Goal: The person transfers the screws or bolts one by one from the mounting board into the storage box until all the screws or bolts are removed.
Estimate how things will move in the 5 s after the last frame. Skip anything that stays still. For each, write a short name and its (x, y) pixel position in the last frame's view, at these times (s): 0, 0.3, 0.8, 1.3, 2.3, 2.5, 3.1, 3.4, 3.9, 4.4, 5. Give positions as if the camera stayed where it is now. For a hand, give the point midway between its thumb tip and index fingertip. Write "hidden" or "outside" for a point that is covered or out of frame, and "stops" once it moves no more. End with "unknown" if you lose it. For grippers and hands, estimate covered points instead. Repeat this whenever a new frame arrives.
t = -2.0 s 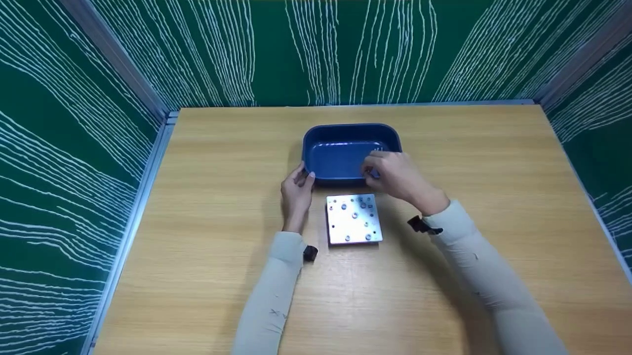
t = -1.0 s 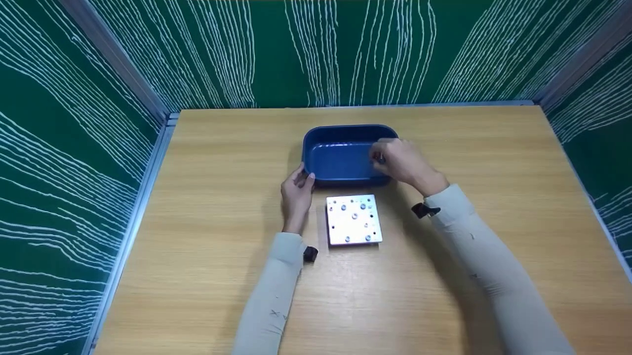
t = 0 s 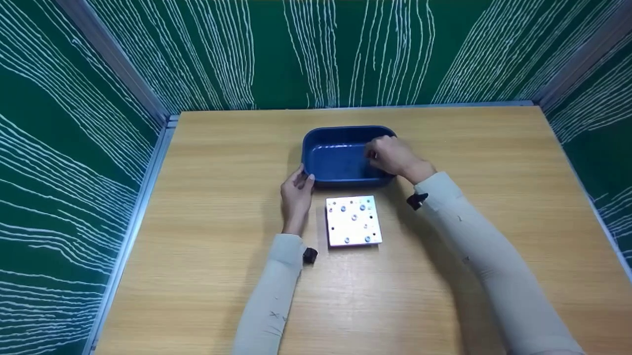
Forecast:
right hand: (380, 156) (377, 154) (375, 151) (374, 151) (375, 150) (375, 150) (374, 146) (371, 154) (372, 178) (364, 201) (347, 208)

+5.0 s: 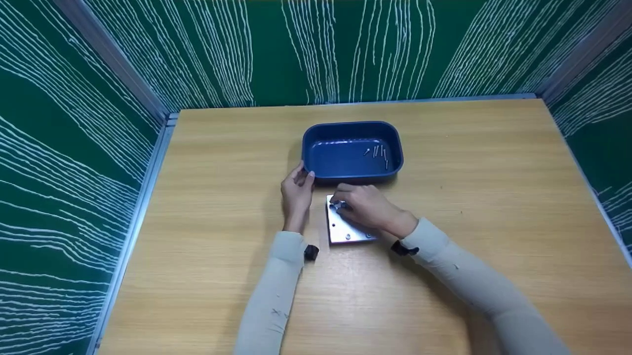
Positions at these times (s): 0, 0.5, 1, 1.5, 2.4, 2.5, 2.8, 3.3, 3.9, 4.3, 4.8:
right hand: (347, 204) (342, 204) (341, 200) (339, 204) (341, 201) (341, 199) (349, 189) (359, 177) (369, 163) (375, 153) (375, 147)

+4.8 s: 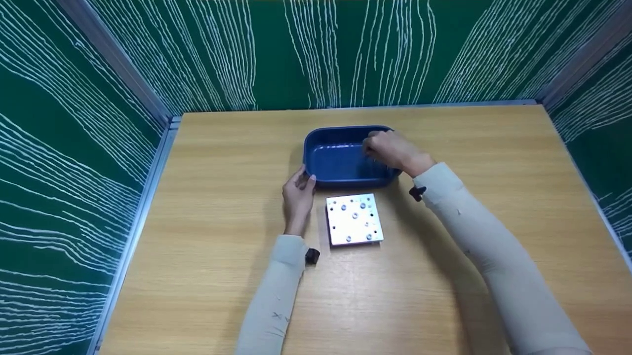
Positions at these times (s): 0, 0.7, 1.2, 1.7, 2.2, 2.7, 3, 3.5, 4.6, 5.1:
right hand: (376, 151) (372, 152) (374, 151) (376, 151) (377, 150) (376, 150) (373, 142) (368, 150) (374, 199) (375, 212)

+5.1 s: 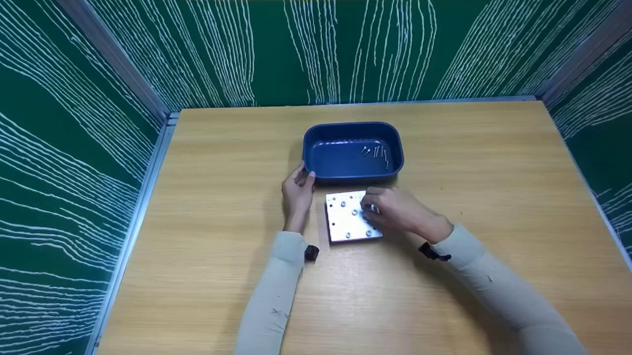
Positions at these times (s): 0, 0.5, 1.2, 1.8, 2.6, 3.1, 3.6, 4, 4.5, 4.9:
silver screw: (366, 220) (366, 220) (366, 219) hidden hidden hidden hidden (373, 212) (379, 199) (382, 181)
right hand: (375, 209) (375, 219) (377, 219) (376, 220) (377, 220) (377, 219) (379, 219) (384, 213) (392, 196) (398, 178)

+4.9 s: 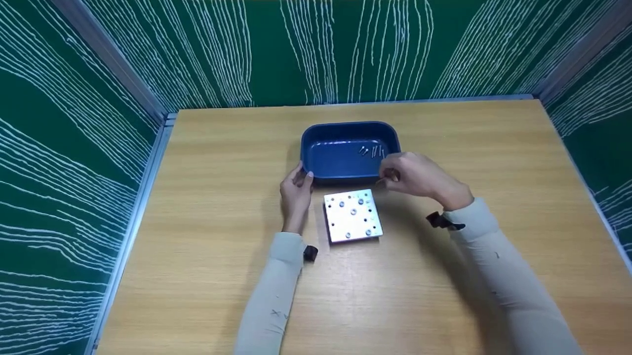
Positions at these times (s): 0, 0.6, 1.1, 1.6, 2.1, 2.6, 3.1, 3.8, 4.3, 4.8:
silver screw: (380, 180) (378, 160) hidden hidden hidden hidden hidden hidden hidden hidden
right hand: (396, 177) (392, 157) (382, 145) (376, 141) (375, 139) (371, 139) (371, 142) (372, 144) (366, 141) (361, 148)

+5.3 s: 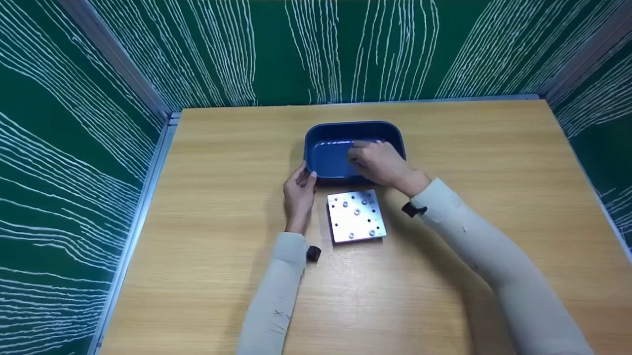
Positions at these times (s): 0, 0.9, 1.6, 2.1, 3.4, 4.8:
right hand: (362, 161) (367, 196) (366, 212) (367, 210) (371, 208) (374, 157)

